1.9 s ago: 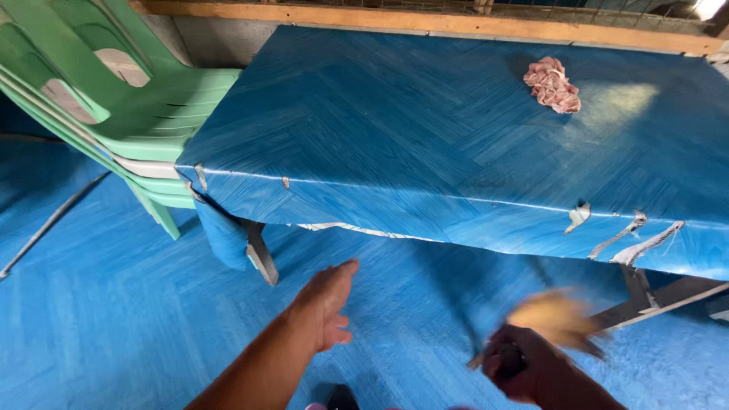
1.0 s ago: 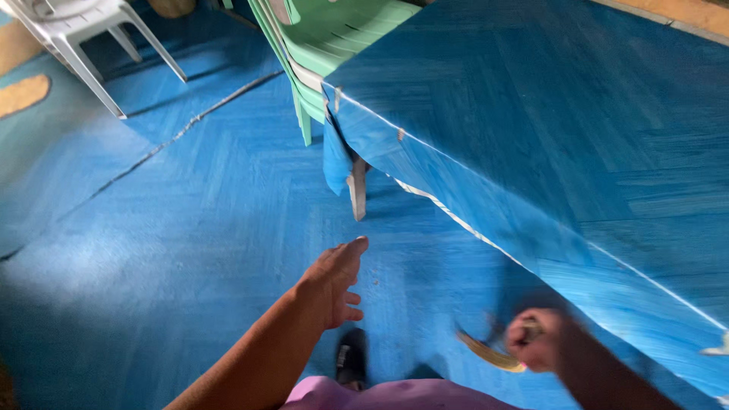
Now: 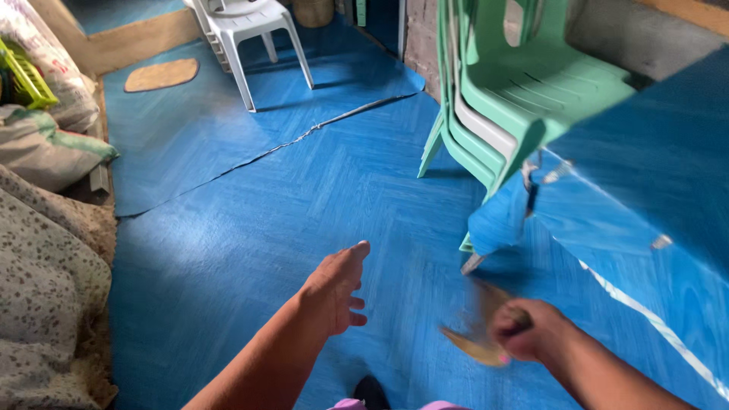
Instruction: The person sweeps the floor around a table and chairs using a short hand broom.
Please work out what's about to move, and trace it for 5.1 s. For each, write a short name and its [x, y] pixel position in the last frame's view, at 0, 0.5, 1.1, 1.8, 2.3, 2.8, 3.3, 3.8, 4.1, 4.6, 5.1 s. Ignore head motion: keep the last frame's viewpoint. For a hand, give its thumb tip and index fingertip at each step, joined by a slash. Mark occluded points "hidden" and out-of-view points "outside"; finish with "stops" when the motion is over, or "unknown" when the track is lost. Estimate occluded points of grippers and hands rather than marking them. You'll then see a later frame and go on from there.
straw hand broom: [492, 336] [366, 224] [428, 195] [181, 150] [167, 80] [131, 88] [121, 20] [41, 62] [74, 51] [40, 40] [112, 26]
left hand: [365, 244]/[351, 257] [349, 191]/[345, 208] [298, 121]/[297, 147] [128, 103]/[135, 126] [85, 82]/[98, 107] [45, 31]/[53, 57] [61, 10]/[74, 33] outside outside outside outside/[10, 5]
right hand: [496, 309]/[503, 316] [397, 214]/[383, 224] [405, 155]/[411, 153] [213, 126]/[217, 146] [154, 80]/[155, 85] [159, 67]/[164, 74] [113, 18]/[113, 17] [76, 48]/[76, 56] [73, 47]/[80, 46] [67, 30]/[68, 32] [105, 8]/[103, 6]

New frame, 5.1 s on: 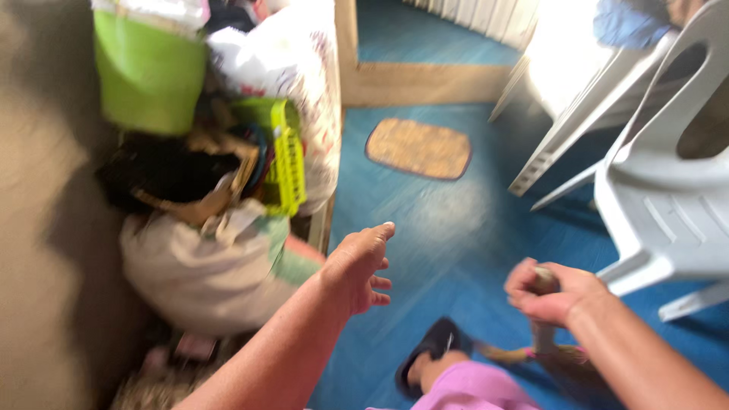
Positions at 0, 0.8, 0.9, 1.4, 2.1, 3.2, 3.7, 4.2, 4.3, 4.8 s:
straw hand broom: [543, 342] [487, 211] [511, 232] [380, 50] [404, 53] [417, 34] [476, 48] [417, 43] [438, 64] [451, 20]
left hand: [388, 225]/[375, 238] [421, 91]/[405, 115] [421, 71]/[408, 95] [374, 0]/[369, 31] outside/[369, 21] outside outside outside outside outside
right hand: [532, 266]/[534, 267] [530, 203]/[516, 218] [536, 202]/[536, 209] [394, 56]/[395, 62] [416, 66]/[418, 71] [439, 35]/[442, 40] [467, 53]/[471, 58] [450, 46]/[446, 54] [462, 64]/[457, 71] [475, 32]/[467, 40]

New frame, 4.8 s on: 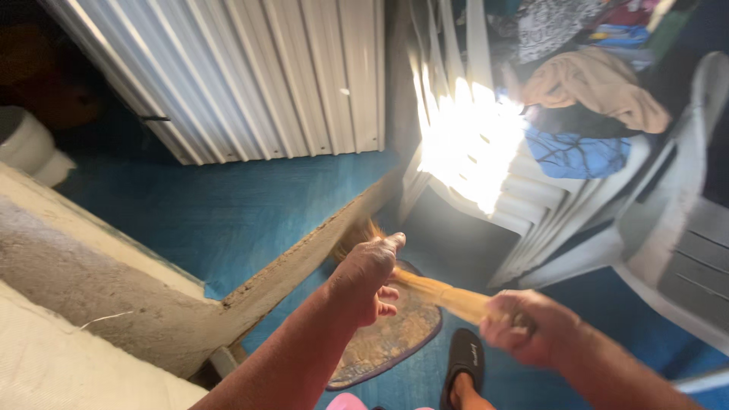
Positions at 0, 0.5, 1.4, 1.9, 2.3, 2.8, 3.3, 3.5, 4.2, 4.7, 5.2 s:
straw hand broom: [419, 285] [500, 242] [493, 212] [454, 230] [548, 374] [596, 396] outside outside outside outside outside
left hand: [400, 236]/[388, 245] [422, 178]/[395, 195] [474, 168]/[442, 185] [437, 192]/[423, 206] [506, 227]/[484, 228] [728, 326]/[676, 315] outside outside outside outside outside
right hand: [492, 303]/[488, 319] [521, 270]/[526, 278] [536, 215]/[530, 223] [476, 244]/[474, 249] [598, 407]/outside outside outside outside outside outside outside

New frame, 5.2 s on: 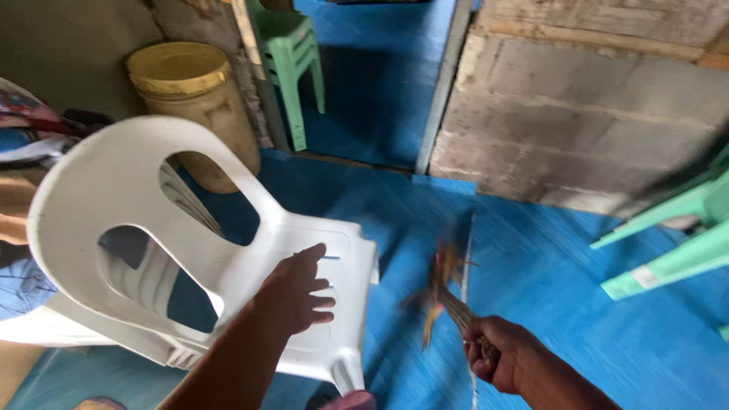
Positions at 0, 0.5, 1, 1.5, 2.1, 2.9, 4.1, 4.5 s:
straw hand broom: [445, 296] [377, 217] [387, 207] [316, 215] [285, 247] outside outside [300, 377]
single white plastic chair: [239, 279] [239, 279] [239, 279] [255, 282] [259, 283] outside outside outside
left hand: [327, 245]/[316, 263] [235, 231]/[234, 252] [212, 270]/[195, 292] [115, 298]/[67, 316] [105, 332]/[98, 330] outside outside [256, 355]/[265, 356]
right hand: [466, 334]/[469, 337] [403, 261]/[407, 261] [414, 247]/[417, 244] [324, 275]/[333, 269] [290, 331]/[295, 325] outside [426, 404]/[428, 394] [355, 376]/[356, 385]

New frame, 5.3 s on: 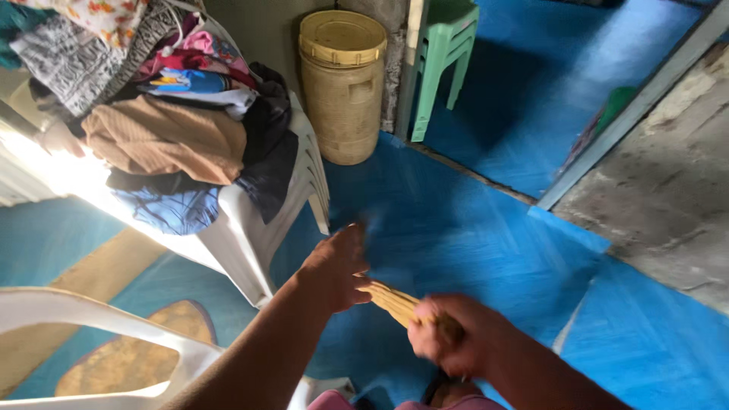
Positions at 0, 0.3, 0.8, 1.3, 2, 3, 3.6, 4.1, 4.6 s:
straw hand broom: [382, 294] [395, 265] [474, 191] [415, 183] [328, 135] [318, 97] [400, 135] [394, 137] [411, 105]
left hand: [357, 225]/[369, 239] [336, 195]/[322, 216] [417, 138]/[408, 164] [342, 71]/[333, 95] [297, 33]/[302, 58] [294, 29]/[293, 57] [330, 35]/[329, 64] [332, 43]/[326, 70] [389, 32]/[389, 61]
right hand: [421, 314]/[414, 320] [443, 265]/[448, 275] [486, 190]/[484, 197] [433, 167]/[445, 169] [340, 122]/[337, 125] [340, 92]/[340, 96] [426, 143]/[424, 139] [435, 135]/[434, 136] [440, 109]/[436, 115]

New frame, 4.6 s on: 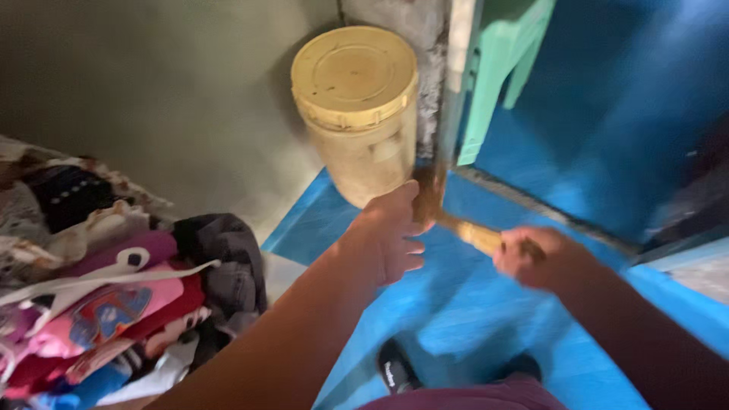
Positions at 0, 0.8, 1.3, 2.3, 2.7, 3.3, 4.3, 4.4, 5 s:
straw hand broom: [456, 224] [710, 311] [597, 322] outside outside [582, 379] [436, 207] [424, 206] [342, 198]
left hand: [412, 185]/[415, 208] outside/[667, 204] [669, 142]/[620, 165] outside outside outside [579, 302]/[560, 313] [540, 283]/[526, 298] [442, 210]/[446, 235]
right hand: [504, 237]/[499, 247] outside [650, 399]/[639, 395] outside outside [586, 341]/[582, 337] [424, 167]/[429, 165] [422, 148]/[430, 146] [327, 150]/[334, 151]

